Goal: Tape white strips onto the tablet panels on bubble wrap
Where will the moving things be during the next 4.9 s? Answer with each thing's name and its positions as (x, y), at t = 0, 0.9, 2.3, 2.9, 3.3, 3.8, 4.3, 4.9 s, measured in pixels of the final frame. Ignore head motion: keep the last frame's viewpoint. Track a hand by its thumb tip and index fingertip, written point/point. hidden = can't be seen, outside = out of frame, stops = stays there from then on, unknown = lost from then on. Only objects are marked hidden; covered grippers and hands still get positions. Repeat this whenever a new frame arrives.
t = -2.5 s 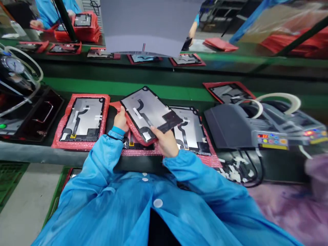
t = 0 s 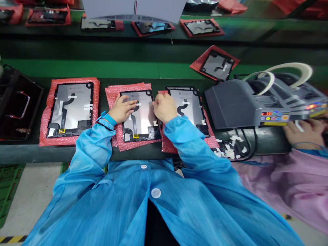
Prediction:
white tape strip: hidden (264, 128) (160, 114) (155, 115) (155, 116) (155, 116) hidden hidden
white tape strip: hidden (293, 131) (172, 100) (164, 102) (163, 104) (157, 110) (154, 111) (154, 112)
left hand: (133, 110)/(138, 106) (152, 113)/(150, 113) (155, 113)/(153, 116) (151, 114)/(149, 117) (149, 110)/(148, 109) (153, 108)/(149, 112) (150, 110)/(148, 113) (151, 111)/(148, 112)
right hand: (154, 103)/(154, 104) (285, 130)/(281, 135) (158, 113)/(167, 100) (155, 114)/(159, 104) (156, 114)/(160, 107) (157, 110)/(160, 111) (156, 110)/(157, 112) (159, 117)/(152, 116)

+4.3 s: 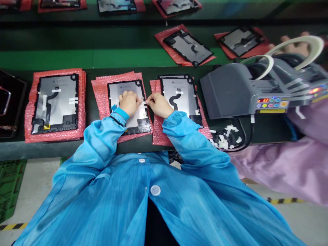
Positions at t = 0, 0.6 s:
right hand: (146, 101)/(147, 104) (149, 109)/(142, 108)

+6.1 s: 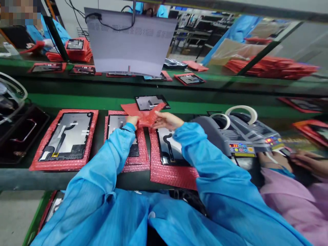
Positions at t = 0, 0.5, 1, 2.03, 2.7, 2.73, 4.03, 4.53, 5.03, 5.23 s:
tablet panel with flex cable: (152, 103) (145, 102) (135, 103) (131, 85) (130, 133) (130, 136) (127, 138) stops
red bubble wrap sleeve: (143, 115) (139, 123) (134, 124) (126, 124) (123, 139) stops
white tape strip: hidden hidden hidden hidden hidden hidden (232, 159) (136, 130) (124, 129) (124, 129)
right hand: (155, 110)/(155, 113) (153, 106)/(157, 105) (140, 102)/(147, 98) (135, 80)/(139, 79) unknown

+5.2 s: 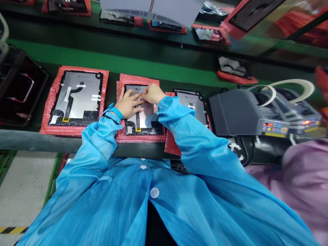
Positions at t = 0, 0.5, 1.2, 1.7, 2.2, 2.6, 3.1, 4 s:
white tape strip: hidden hidden (269, 140) (281, 141) (220, 111) (182, 98) (170, 96) (167, 100)
white tape strip: hidden hidden hidden (266, 136) (209, 129) (171, 112) (161, 109) (159, 110)
left hand: (143, 110)/(145, 102) (142, 108)/(144, 98) (149, 100)/(147, 88) (167, 114)/(169, 105) (193, 120)/(185, 115) (166, 110)/(159, 114) (156, 107)/(154, 110) (153, 105)/(151, 105)
right hand: (139, 100)/(143, 99) (172, 103)/(179, 108) (272, 139)/(266, 144) (269, 134)/(277, 143) (202, 123)/(217, 115) (169, 112)/(181, 100) (159, 107)/(168, 98) (159, 106)/(166, 103)

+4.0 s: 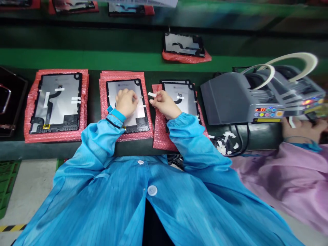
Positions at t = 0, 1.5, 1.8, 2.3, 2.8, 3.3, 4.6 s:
tablet panel with flex cable: (127, 105) (127, 105) (127, 105) (103, 93) (61, 108) (59, 110) (53, 106)
red bubble wrap sleeve: (126, 107) (126, 107) (125, 108) (101, 93) (61, 108) (60, 109) (55, 105)
tablet panel with flex cable: (184, 44) (184, 44) (184, 44) (184, 44) (184, 44) (184, 44) (138, 48)
red bubble wrap sleeve: (186, 55) (186, 55) (186, 55) (186, 55) (186, 55) (186, 55) (133, 71)
white tape strip: (152, 94) (143, 103) (140, 102) hidden hidden hidden hidden
left hand: (137, 100)/(137, 102) (138, 101)/(137, 100) (101, 106)/(98, 107) (68, 94)/(67, 91) (34, 101)/(35, 101) (34, 102)/(36, 103) (113, 65)/(119, 76)
right hand: (144, 102)/(152, 97) (146, 109)/(140, 108) (146, 101)/(144, 102) (128, 84)/(127, 87) (81, 93)/(83, 93) (63, 96)/(62, 96) (140, 63)/(142, 58)

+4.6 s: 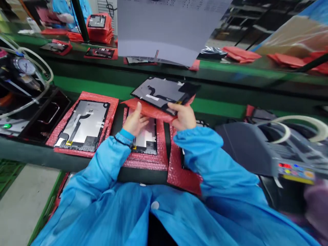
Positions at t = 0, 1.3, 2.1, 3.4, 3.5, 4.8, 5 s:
tablet panel with flex cable: (164, 94) (149, 137) stops
red bubble wrap sleeve: (156, 108) (144, 138) stops
white tape strip: hidden (286, 187) (147, 126) stops
white tape strip: hidden hidden hidden hidden (292, 186) (190, 136) (181, 133)
left hand: (144, 104)/(145, 111) (138, 121)/(141, 123) (142, 133)/(147, 131) (144, 130)/(144, 127) (154, 142)/(153, 139) (172, 145)/(166, 148) (164, 141)/(160, 144)
right hand: (164, 105)/(167, 101) (288, 190)/(285, 193) (149, 124)/(148, 126) unknown

